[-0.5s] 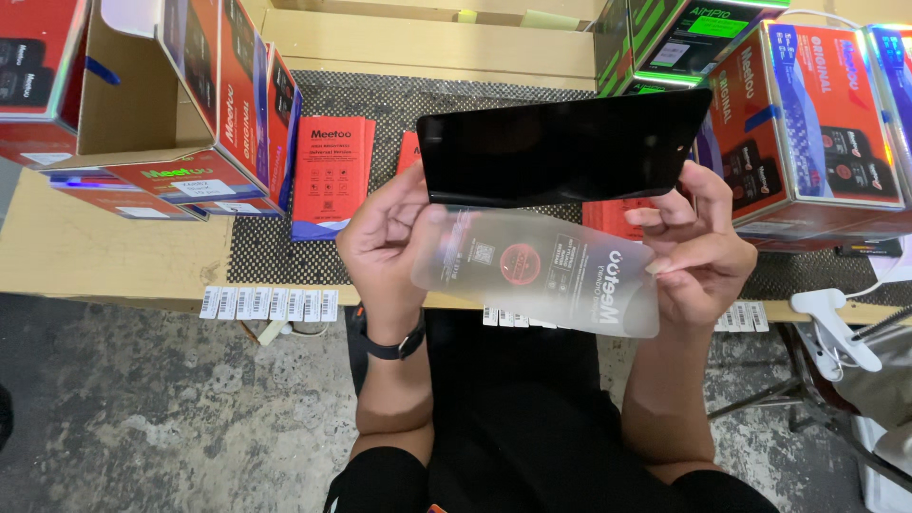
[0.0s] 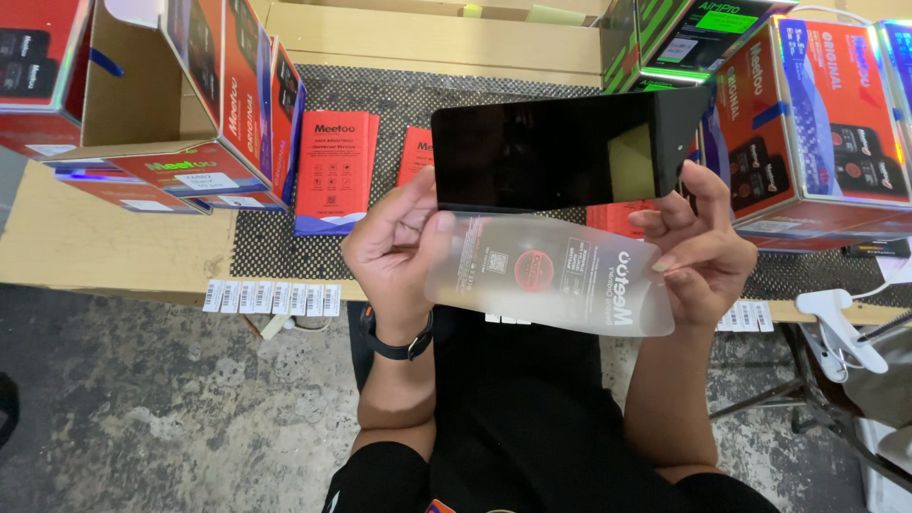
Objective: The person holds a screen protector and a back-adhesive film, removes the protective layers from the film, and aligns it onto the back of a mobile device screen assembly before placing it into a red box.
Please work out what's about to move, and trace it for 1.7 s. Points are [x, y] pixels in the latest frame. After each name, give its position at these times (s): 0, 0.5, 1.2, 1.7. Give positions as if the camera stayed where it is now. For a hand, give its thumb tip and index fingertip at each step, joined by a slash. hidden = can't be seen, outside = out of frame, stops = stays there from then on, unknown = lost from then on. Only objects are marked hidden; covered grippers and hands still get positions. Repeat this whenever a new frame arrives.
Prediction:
black phone screen assembly: [567, 148] [567, 156] [574, 127] [560, 132]
translucent Meetoo printed film: [549, 272] [544, 278] [549, 208] [539, 204]
left hand: [445, 212]/[426, 172] [444, 212]/[425, 169] [453, 176]/[438, 112] [447, 160]/[414, 114]
right hand: [670, 267]/[661, 265] [674, 281]/[665, 272] [643, 239]/[641, 239] [625, 236]/[626, 232]

